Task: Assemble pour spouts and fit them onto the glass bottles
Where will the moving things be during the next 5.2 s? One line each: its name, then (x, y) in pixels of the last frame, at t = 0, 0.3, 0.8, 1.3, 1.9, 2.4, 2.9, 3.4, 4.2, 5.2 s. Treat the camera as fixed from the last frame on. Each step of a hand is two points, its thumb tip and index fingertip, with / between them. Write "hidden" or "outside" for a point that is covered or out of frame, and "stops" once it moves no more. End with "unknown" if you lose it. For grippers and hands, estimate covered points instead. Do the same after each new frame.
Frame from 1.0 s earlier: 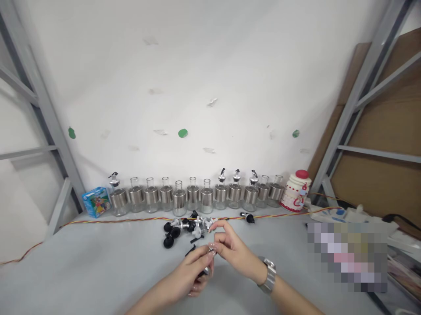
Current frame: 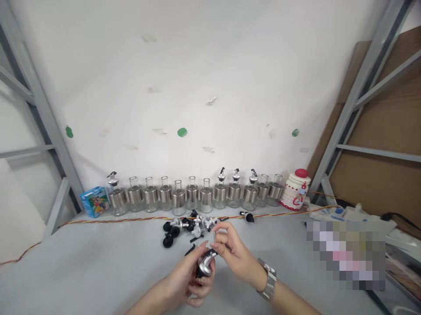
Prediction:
silver and black pour spout: (205, 263) (205, 264) (204, 264) (205, 267) (205, 267) (204, 266) (204, 265) (208, 266) (196, 243) (205, 256)
left hand: (203, 242)/(211, 270) (204, 243)/(211, 270) (202, 241)/(210, 271) (203, 241)/(209, 272) (208, 246)/(212, 266) (206, 244)/(210, 265) (203, 246)/(209, 266) (210, 256)/(211, 268) (200, 238)/(207, 246) (196, 233)/(211, 238)
right hand: (215, 242)/(214, 234) (216, 243)/(214, 234) (217, 245)/(216, 235) (216, 242)/(214, 231) (214, 240)/(215, 229) (214, 241)/(214, 229) (212, 243)/(211, 230) (217, 246)/(213, 231) (227, 220)/(219, 218) (207, 249)/(202, 249)

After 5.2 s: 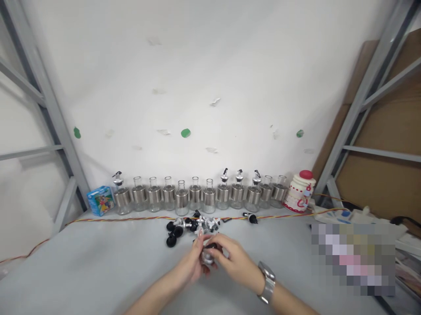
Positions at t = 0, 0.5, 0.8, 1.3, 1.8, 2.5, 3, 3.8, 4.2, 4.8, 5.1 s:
silver and black pour spout: (209, 255) (234, 226) (233, 230) (236, 226) (241, 228) (248, 230) stops
black spout stopper: (178, 231) (178, 231) (178, 231) (178, 231) (178, 231) (178, 231) (178, 231) (178, 231) (180, 228) (183, 223) (196, 230)
silver spout top: hidden hidden hidden (213, 226) (213, 226) (213, 226) (213, 227) (224, 224) (218, 231) (214, 232) (219, 231)
left hand: (200, 232)/(215, 238) (201, 234)/(209, 228) (202, 236)/(209, 229) (202, 237)/(203, 224) (205, 239)/(204, 226) (186, 223)/(185, 215) (193, 238)/(196, 227) (171, 219)/(168, 222) (179, 233)/(179, 227) (186, 218)/(188, 217) (195, 225)/(195, 225)
right hand: (210, 248)/(206, 248) (234, 225)/(233, 226) (233, 231)/(232, 233) (237, 232)/(235, 235) (237, 228)/(234, 229) (226, 234)/(218, 228) (220, 231)/(212, 221) (223, 222)/(222, 220) (218, 226)/(217, 227) (215, 233)/(212, 228) (219, 230)/(218, 232)

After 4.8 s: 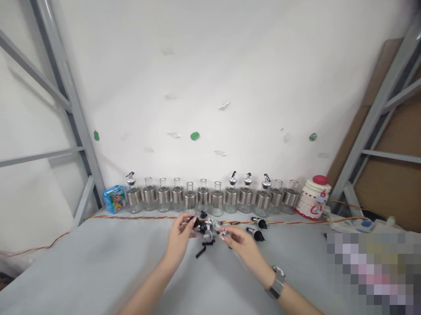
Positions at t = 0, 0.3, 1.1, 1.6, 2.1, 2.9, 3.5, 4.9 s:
black spout stopper: (191, 224) (204, 232) (213, 241) (212, 231) (212, 232) (215, 236) (216, 240) (219, 247)
silver spout top: (223, 234) (228, 233) (220, 241) (216, 237) (216, 240) (217, 246) (221, 252) (223, 261)
left hand: (195, 219)/(196, 218) (204, 226)/(203, 226) (212, 236)/(216, 234) (212, 236)/(213, 227) (212, 235)/(213, 228) (212, 240)/(213, 233) (214, 249)/(215, 235) (215, 258)/(217, 262)
right hand: (223, 236)/(220, 230) (227, 233)/(226, 234) (224, 245)/(221, 244) (221, 254)/(213, 244) (221, 254)/(210, 245) (223, 245)/(219, 248) (226, 248)/(219, 249) (226, 255)/(223, 255)

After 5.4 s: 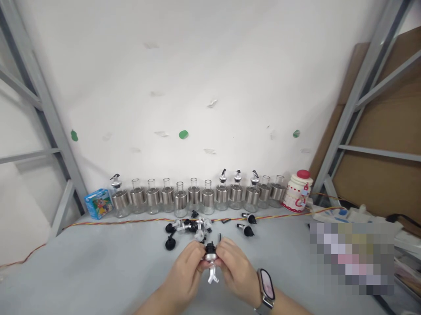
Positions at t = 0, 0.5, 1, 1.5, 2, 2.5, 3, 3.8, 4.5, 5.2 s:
black spout stopper: (210, 249) (211, 247) (211, 248) (209, 250) (207, 247) (207, 246) (206, 241) (211, 250) (211, 254) (211, 258)
silver spout top: (212, 265) (211, 263) (212, 264) (211, 265) (207, 262) (208, 258) (207, 250) (211, 240) (208, 244) (208, 247)
left hand: (205, 260)/(209, 264) (205, 258)/(211, 257) (206, 260)/(211, 258) (206, 261)/(206, 262) (206, 257)/(202, 262) (203, 254)/(202, 265) (203, 248)/(204, 257) (198, 241)/(200, 259) (211, 257)/(210, 254) (206, 249)/(205, 259)
right hand: (219, 259)/(214, 264) (216, 258)/(213, 259) (219, 258)/(214, 265) (216, 263)/(211, 258) (214, 258)/(210, 262) (213, 252)/(213, 260) (213, 246)/(215, 256) (215, 235)/(217, 253) (212, 237)/(211, 261) (210, 240)/(210, 256)

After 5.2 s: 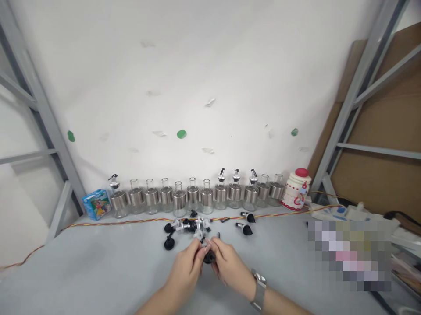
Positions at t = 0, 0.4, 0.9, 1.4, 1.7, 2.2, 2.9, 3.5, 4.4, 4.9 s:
black spout stopper: (209, 257) (211, 246) (189, 225) (190, 232) (193, 241) (194, 247) (197, 253) (200, 257) (198, 253) (196, 251)
silver spout top: (207, 247) (205, 248) (188, 228) (183, 230) (191, 231) (195, 234) (203, 244) (206, 251) (204, 247) (202, 244)
left hand: (205, 249)/(204, 258) (209, 253)/(209, 237) (190, 225)/(190, 217) (190, 227)/(186, 221) (197, 232)/(196, 227) (200, 235)/(199, 232) (208, 252)/(207, 244) (212, 258)/(212, 248) unknown
right hand: (208, 240)/(209, 256) (212, 230)/(212, 249) (219, 236)/(218, 233) (214, 234)/(208, 236) (217, 234)/(211, 236) (222, 220)/(222, 219) (215, 229)/(214, 228) (211, 237)/(214, 232) (216, 232)/(220, 236) (218, 230)/(221, 240)

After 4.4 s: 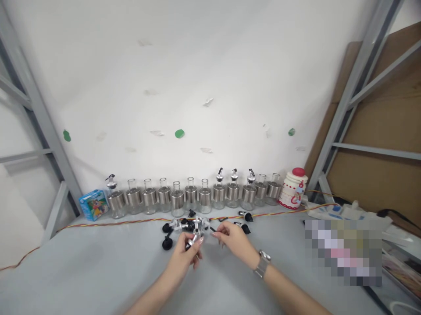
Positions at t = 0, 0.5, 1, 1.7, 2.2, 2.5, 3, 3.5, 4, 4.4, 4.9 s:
black spout stopper: (196, 253) (195, 251) (197, 262) (194, 258) (194, 259) (193, 264) (188, 263) (198, 271) (226, 249) (245, 234) (245, 234)
silver spout top: (202, 246) (201, 244) (203, 255) (200, 253) (200, 254) (199, 258) (193, 255) (201, 260) hidden hidden hidden
black spout lever: (212, 229) (213, 241) (209, 250) (206, 250) (204, 250) (206, 248) (196, 244) (204, 253) hidden hidden hidden
right hand: (214, 231)/(218, 235) (216, 229)/(219, 240) (213, 238)/(215, 247) (210, 239)/(213, 242) (209, 240)/(207, 231) (210, 237)/(203, 238) (217, 222)/(213, 228) (205, 244)/(202, 247) (224, 220)/(223, 217) (203, 220)/(201, 219) (219, 220)/(216, 222)

